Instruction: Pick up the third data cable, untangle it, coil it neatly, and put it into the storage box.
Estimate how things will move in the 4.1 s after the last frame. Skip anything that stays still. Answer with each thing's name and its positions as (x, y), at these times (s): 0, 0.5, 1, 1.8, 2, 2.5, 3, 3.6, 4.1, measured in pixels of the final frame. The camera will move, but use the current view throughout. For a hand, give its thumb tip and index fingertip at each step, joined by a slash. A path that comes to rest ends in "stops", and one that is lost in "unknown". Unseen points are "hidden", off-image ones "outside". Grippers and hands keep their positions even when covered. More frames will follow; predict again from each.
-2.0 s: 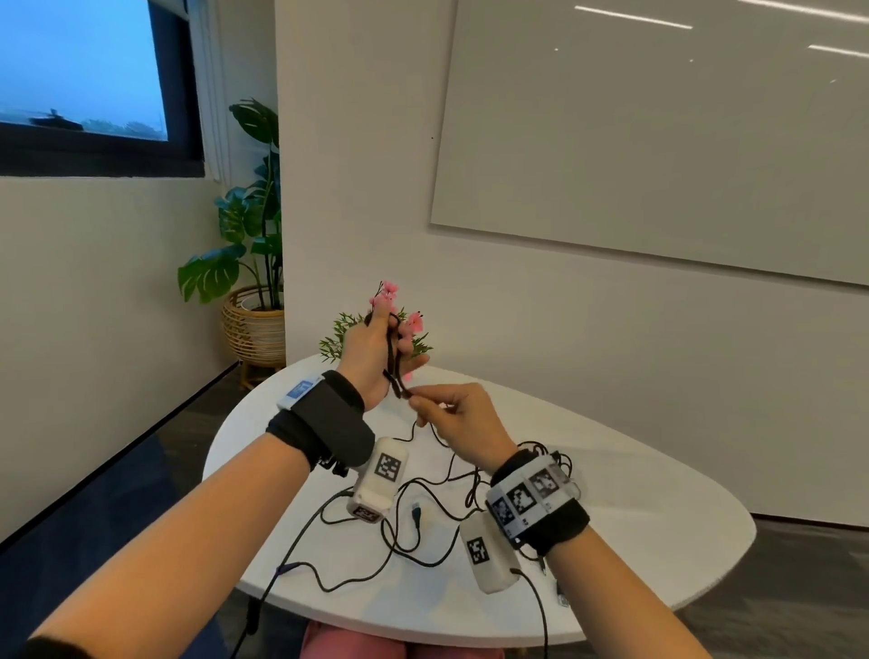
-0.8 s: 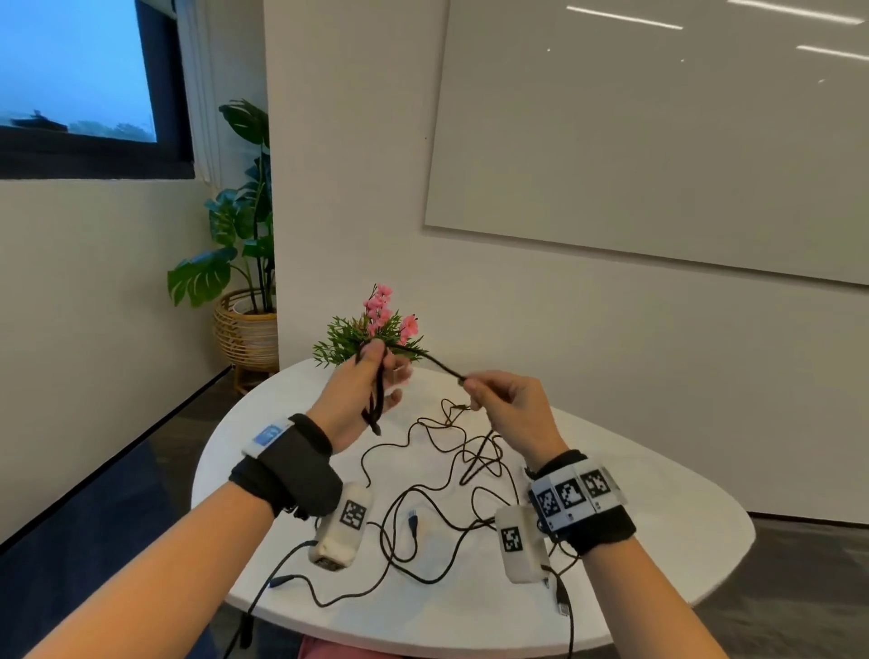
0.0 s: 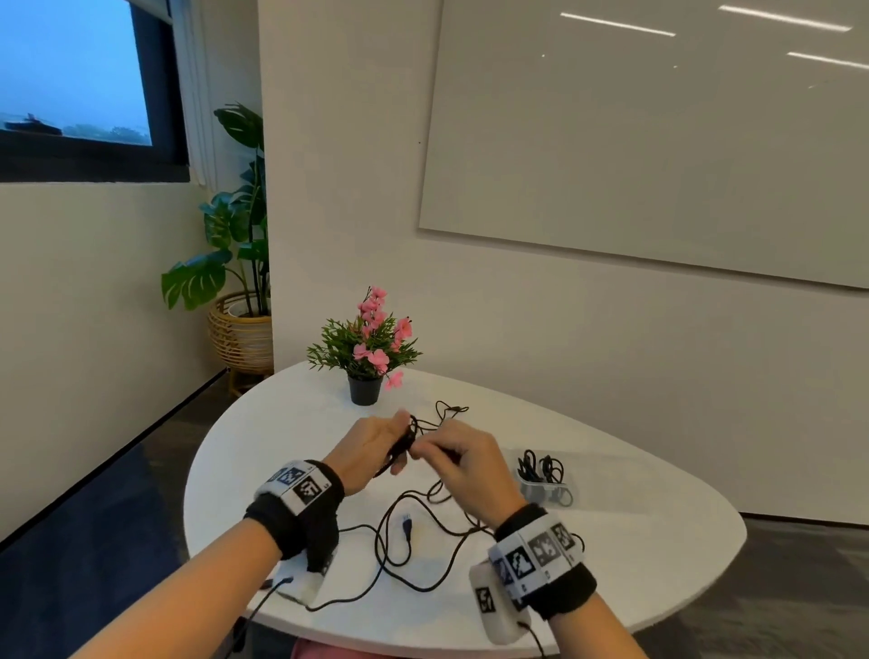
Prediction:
thick black data cable: (410, 442) (394, 413) (366, 427) (404, 438) (386, 427) (368, 409) (412, 457) (376, 408) (376, 409)
left hand: (418, 410)/(416, 458) (377, 382)/(399, 399) (347, 350)/(372, 364) (436, 439)/(420, 456) (387, 380)/(404, 406) (384, 365)/(388, 387) (443, 479)/(425, 487) (364, 362)/(395, 372) (401, 408)/(378, 393)
right hand: (415, 443)/(407, 449) (452, 429)/(433, 437) (373, 484)/(378, 562) (465, 397)/(466, 401) (447, 423)/(440, 431) (382, 504)/(366, 498) (431, 442)/(453, 446) (395, 466)/(376, 469) (421, 453)/(411, 471)

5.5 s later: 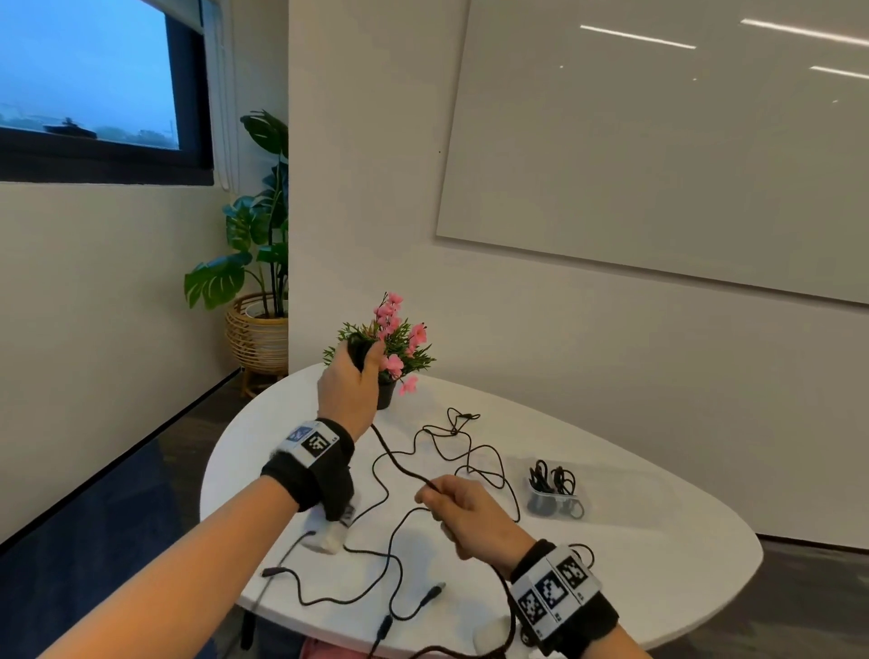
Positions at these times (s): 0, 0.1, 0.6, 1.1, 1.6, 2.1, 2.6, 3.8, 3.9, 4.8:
thick black data cable: (361, 360) (389, 383) (411, 442) (386, 404) (415, 426) (425, 467) (445, 443) (448, 467) (452, 467) (448, 481)
left hand: (379, 342)/(372, 356) (412, 376)/(392, 379) (443, 462)/(429, 468) (389, 353)/(410, 368) (423, 404)/(421, 430) (441, 501)/(440, 413) (440, 448)/(429, 434) (409, 460)/(432, 442) (419, 459)/(445, 443) (420, 499)/(442, 474)
right hand: (421, 489)/(415, 500) (432, 478)/(421, 491) (460, 430)/(454, 430) (398, 508)/(395, 495) (432, 446)/(421, 454) (419, 467)/(418, 453) (447, 444)/(438, 437) (435, 452)/(435, 445) (442, 447)/(446, 437) (437, 454)/(435, 451)

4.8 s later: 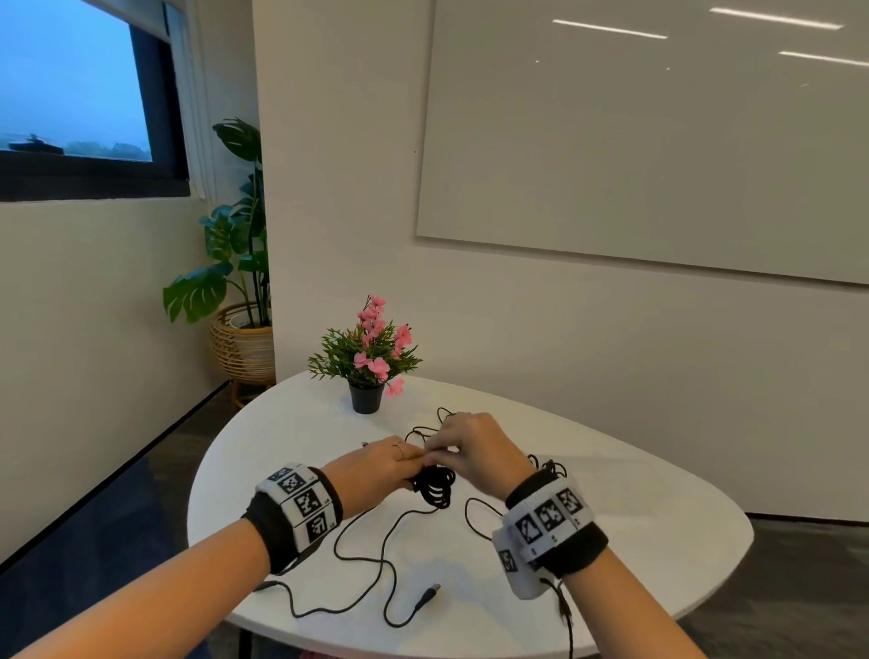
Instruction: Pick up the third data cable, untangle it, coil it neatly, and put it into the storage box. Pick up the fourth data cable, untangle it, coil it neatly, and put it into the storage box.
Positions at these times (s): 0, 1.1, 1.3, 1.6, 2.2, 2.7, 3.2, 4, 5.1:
thick black data cable: (434, 482) (473, 441) (487, 455) (567, 465) (595, 463) (582, 476) (586, 485) (587, 488) (586, 494)
left hand: (408, 502)/(429, 476) (450, 461)/(457, 440) (471, 470)/(476, 452) (450, 514)/(453, 485) (338, 538)/(329, 522) (335, 536)/(330, 521) (335, 544)/(329, 522) (332, 542)/(328, 524) (340, 556)/(338, 545)
right hand: (421, 456)/(419, 453) (452, 438)/(454, 434) (469, 453)/(468, 451) (554, 467)/(555, 470) (585, 451)/(603, 455) (580, 480)/(587, 475) (588, 469)/(591, 475) (586, 479)/(599, 483) (520, 524)/(520, 509)

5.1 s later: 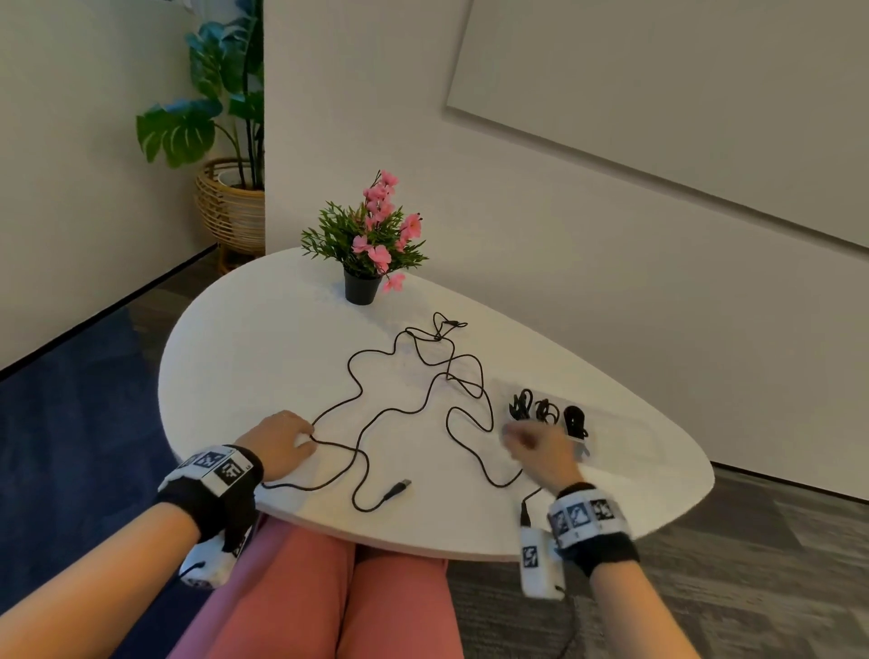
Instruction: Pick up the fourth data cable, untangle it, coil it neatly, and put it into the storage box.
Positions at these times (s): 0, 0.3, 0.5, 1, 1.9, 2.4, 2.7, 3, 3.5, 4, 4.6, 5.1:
thin black data cable: (376, 405) (376, 405) (376, 405) (353, 372) (411, 391) (432, 337) (423, 301) (415, 312) (486, 293) (519, 225) (446, 289) (416, 248)
thin black data cable: (468, 424) (461, 428) (442, 424) (502, 349) (578, 350) (494, 381) (434, 399) (439, 485) stops
left hand: (316, 438)/(314, 427) (303, 469)/(309, 450) (319, 476)/(320, 468) (275, 381)/(273, 383) (428, 396)/(422, 401) (418, 235)/(423, 242) (400, 155)/(412, 165) (390, 138)/(400, 148) (408, 206)/(414, 217) (342, 215)/(355, 240) (417, 186)/(430, 207) (374, 126)/(398, 147)
right hand: (502, 440)/(504, 426) (469, 468)/(469, 463) (452, 466)/(455, 461) (535, 331)/(518, 329) (689, 285)/(655, 288) (515, 295)/(504, 299) (417, 362)/(443, 352) (435, 325)/(456, 320) (554, 155)/(533, 169) (681, 244)/(661, 233) (475, 223)/(451, 226) (410, 236)/(392, 265)

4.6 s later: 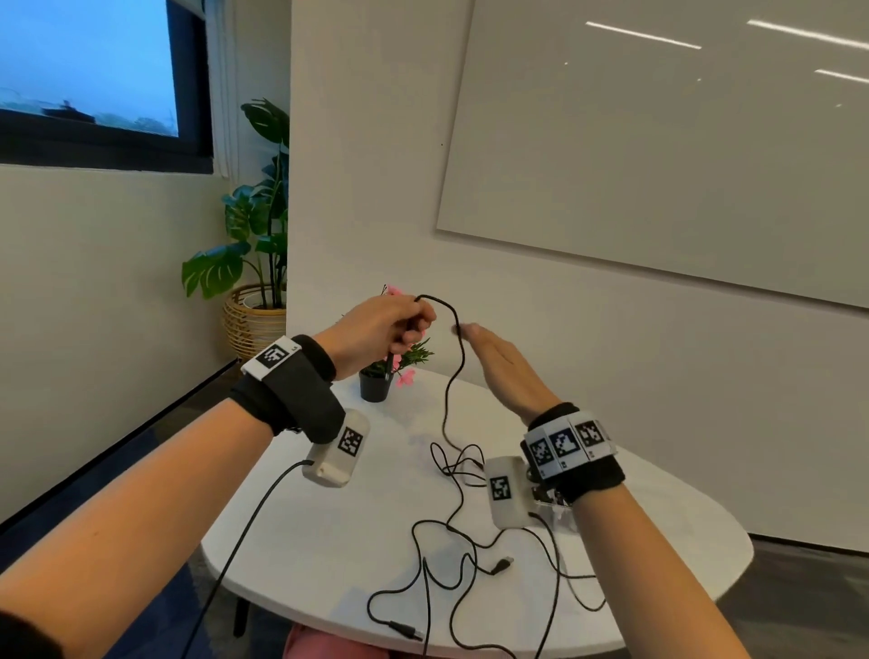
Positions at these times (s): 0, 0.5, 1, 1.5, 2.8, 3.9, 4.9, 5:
thin black data cable: (452, 380) (423, 349) (437, 349) (455, 312) (446, 377) (430, 392) (413, 382) (415, 390)
left hand: (420, 305)/(432, 320) (386, 267)/(404, 280) (431, 330)/(434, 361) (422, 308)/(430, 333) (461, 376)/(449, 404) (434, 350)/(448, 404) (415, 341)/(419, 395) (425, 343)/(432, 400)
right hand: (468, 327)/(450, 329) (418, 342)/(406, 366) (447, 347)/(429, 350) (478, 335)/(477, 341) (453, 366)/(465, 350) (450, 367)/(448, 374) (420, 388)/(418, 383) (424, 378)/(433, 367)

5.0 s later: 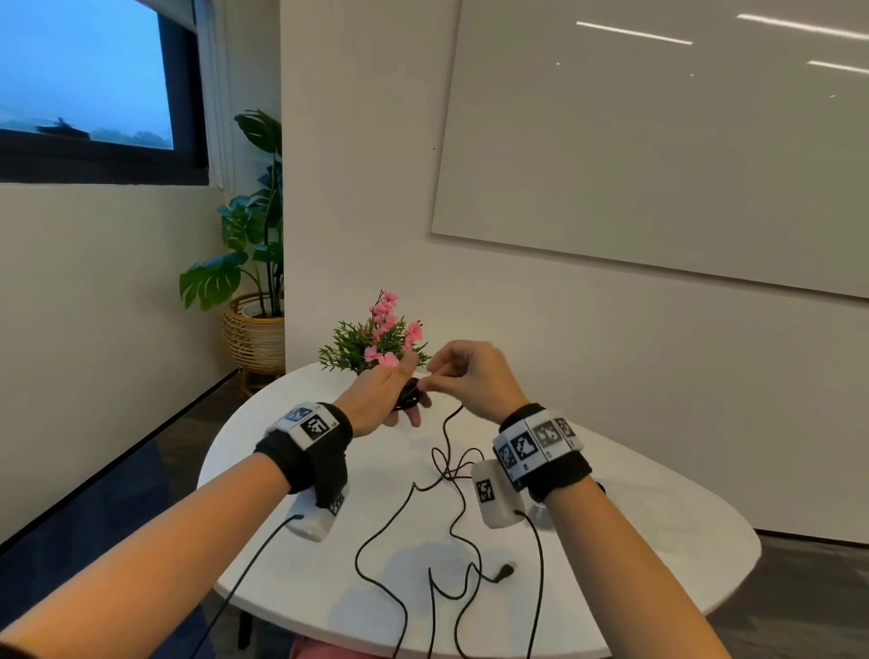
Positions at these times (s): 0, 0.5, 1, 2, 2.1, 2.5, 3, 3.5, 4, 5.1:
thin black data cable: (410, 395) (401, 384) (366, 348) (389, 358) (388, 355) (375, 376) (419, 405) (401, 402) (366, 371) (424, 439)
left hand: (419, 349)/(428, 406) (412, 352)/(428, 369) (355, 302)/(367, 320) (382, 320)/(402, 324) (376, 318)/(398, 324) (390, 330)/(374, 340) (445, 434)/(435, 387) (417, 373)/(433, 380) (370, 322)/(375, 351) (442, 471)/(438, 394)
right hand: (419, 384)/(428, 372) (435, 363)/(440, 368) (402, 408)/(406, 445) (442, 364)/(435, 368) (424, 386)/(412, 374) (397, 421)/(385, 430) (430, 386)/(445, 382) (437, 384)/(438, 394) (405, 433)/(399, 448) (427, 415)/(416, 418)

